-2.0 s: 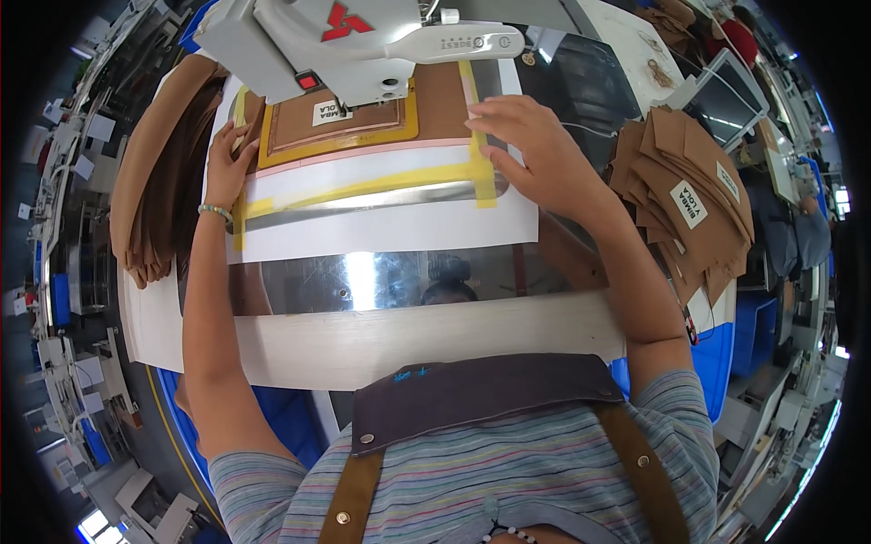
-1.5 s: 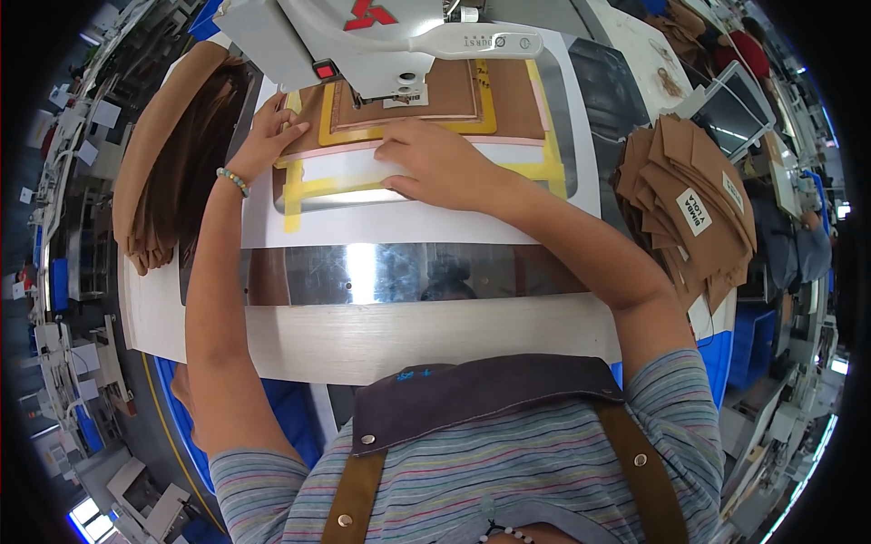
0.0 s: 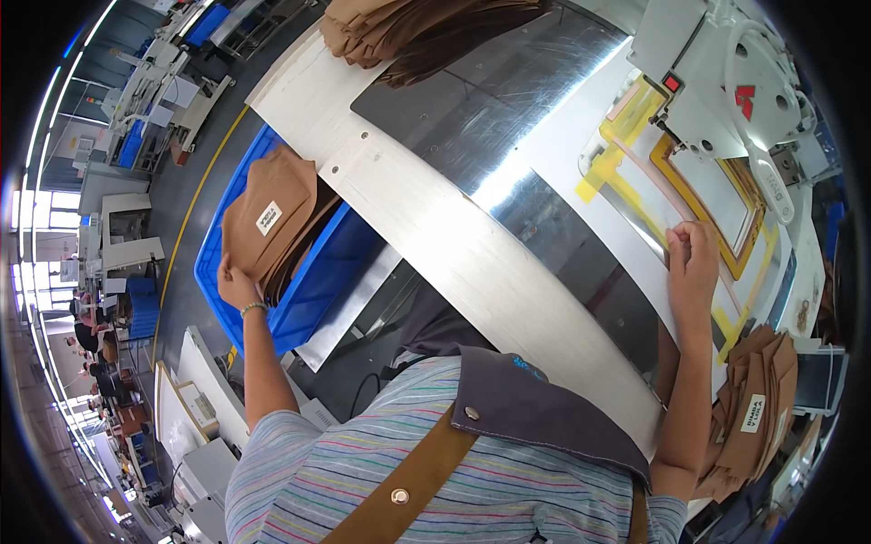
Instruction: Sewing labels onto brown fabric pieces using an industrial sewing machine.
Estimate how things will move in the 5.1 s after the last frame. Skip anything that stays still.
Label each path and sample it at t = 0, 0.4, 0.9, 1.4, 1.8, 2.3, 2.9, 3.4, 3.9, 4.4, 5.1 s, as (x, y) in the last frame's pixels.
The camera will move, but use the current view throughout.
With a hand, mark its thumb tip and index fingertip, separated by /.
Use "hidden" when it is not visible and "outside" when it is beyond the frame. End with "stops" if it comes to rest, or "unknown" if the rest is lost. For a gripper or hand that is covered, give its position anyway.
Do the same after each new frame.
brown fabric panel with sewn labeled pocket: (265, 215) (291, 193) (298, 187) stops
large plain brown fabric panel: outside outside outside outside outside outside outside outside outside outside (561, 92)
left hand: (231, 267)/(225, 251) (272, 219)/(253, 205) (270, 153)/(265, 143) (625, 202)/(644, 168) (639, 204)/(648, 158) (634, 196)/(643, 156) unknown
right hand: (674, 234)/(681, 233) (681, 240)/(687, 241) (679, 233)/(682, 227) (720, 197)/(715, 196) (681, 179)/(680, 177) (727, 232)/(726, 232) (727, 253)/(723, 252) (703, 165)/(690, 163) (727, 231)/(723, 204) (736, 242)/(734, 225) (626, 204)/(625, 184)

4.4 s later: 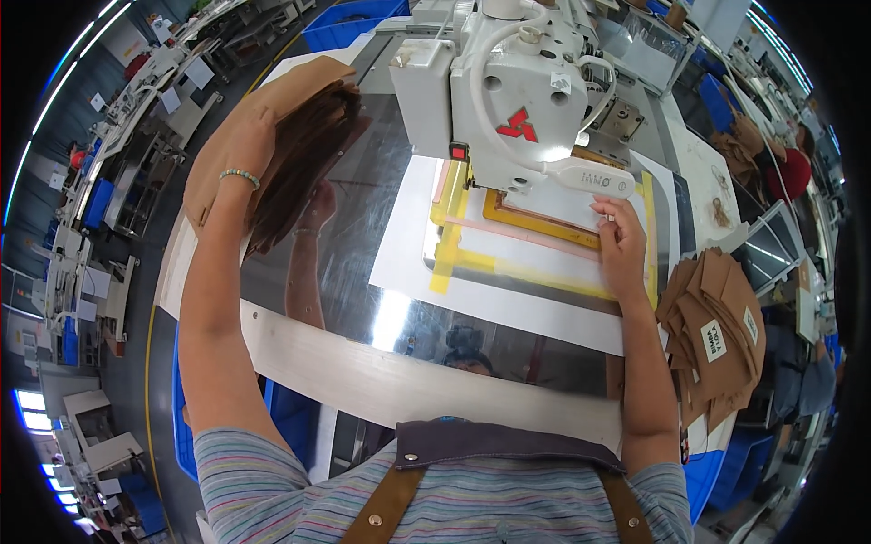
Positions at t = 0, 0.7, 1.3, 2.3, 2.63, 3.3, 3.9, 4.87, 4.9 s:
large plain brown fabric panel: (252, 116) (385, 208) (444, 200) (583, 210) (577, 207) (553, 203) (616, 229) (683, 259) (683, 259)
left hand: (276, 120)/(277, 115) (341, 271)/(348, 256) (332, 234)/(348, 215) (438, 234)/(454, 204) (445, 240)/(458, 203) (452, 247)/(450, 207) (429, 234)/(438, 202) (413, 212)/(421, 182) (416, 211)/(424, 181)
right hand: (606, 223)/(596, 211) (481, 269)/(471, 255) (531, 256)/(529, 252) (623, 287)/(637, 264) (629, 287)/(643, 268) (625, 287)/(639, 262) (662, 282)/(669, 263) (747, 315)/(751, 324) (753, 310)/(756, 318)

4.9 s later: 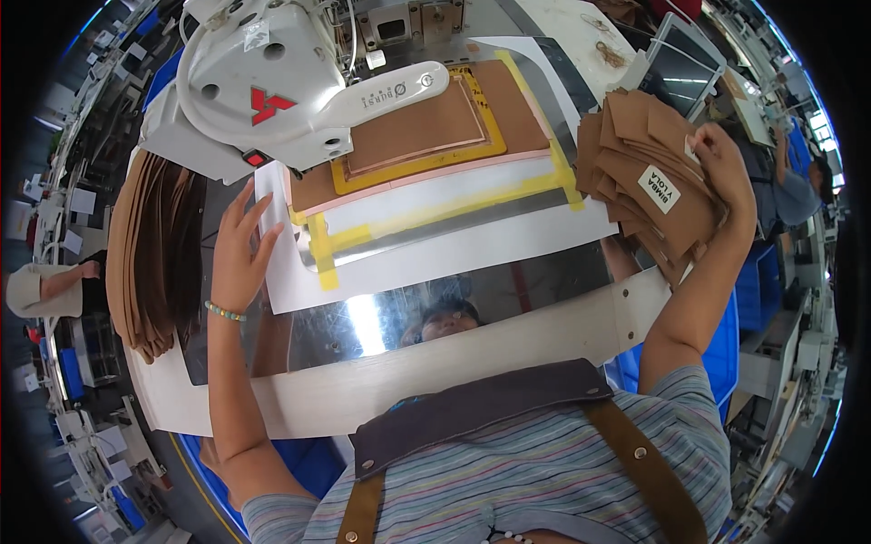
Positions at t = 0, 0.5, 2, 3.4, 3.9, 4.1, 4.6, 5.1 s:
small brown pocket piece with white label: (683, 144) (403, 128) (420, 112) (380, 179) (392, 164) (385, 169) (387, 174) (383, 176)
left hand: (276, 227)/(269, 195) (309, 168)/(307, 153) (320, 150)/(333, 127) (240, 167)/(205, 143) (262, 194)/(260, 173) (293, 171)/(288, 152) (337, 156)/(332, 127) (328, 151)/(319, 127)
right hand: (687, 133)/(696, 140) (416, 109)/(415, 109) (375, 160)/(349, 167) (379, 153)/(354, 158) (376, 123)/(366, 116) (356, 132)/(351, 129) (354, 137)/(350, 138) (353, 139)/(348, 137)

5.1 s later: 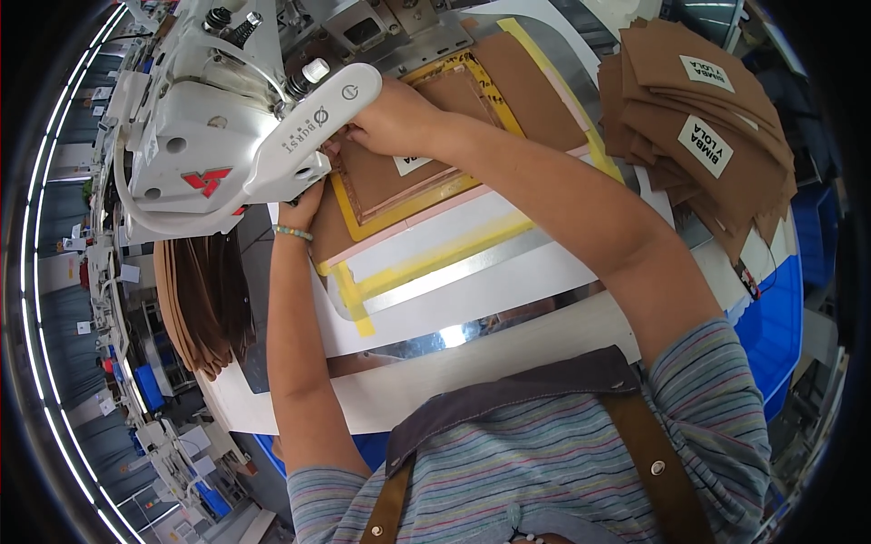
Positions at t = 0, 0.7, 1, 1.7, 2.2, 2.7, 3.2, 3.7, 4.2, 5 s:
left hand: (335, 152)/(321, 129) (347, 154)/(334, 145) (347, 156)/(335, 140) (346, 151)/(336, 148) (335, 143)/(329, 146) (313, 165)/(307, 156) (334, 174)/(337, 149) (338, 173)/(341, 152) (341, 172)/(337, 145) (225, 204)/(227, 183)
right hand: (353, 137)/(348, 135) (353, 139)/(344, 137) (355, 133)/(344, 137) (344, 140)/(345, 142) (362, 129)/(349, 132) (358, 131)/(339, 142) (364, 133)/(343, 141) (361, 135)/(341, 144) (371, 122)/(352, 128) (373, 141)/(350, 143)

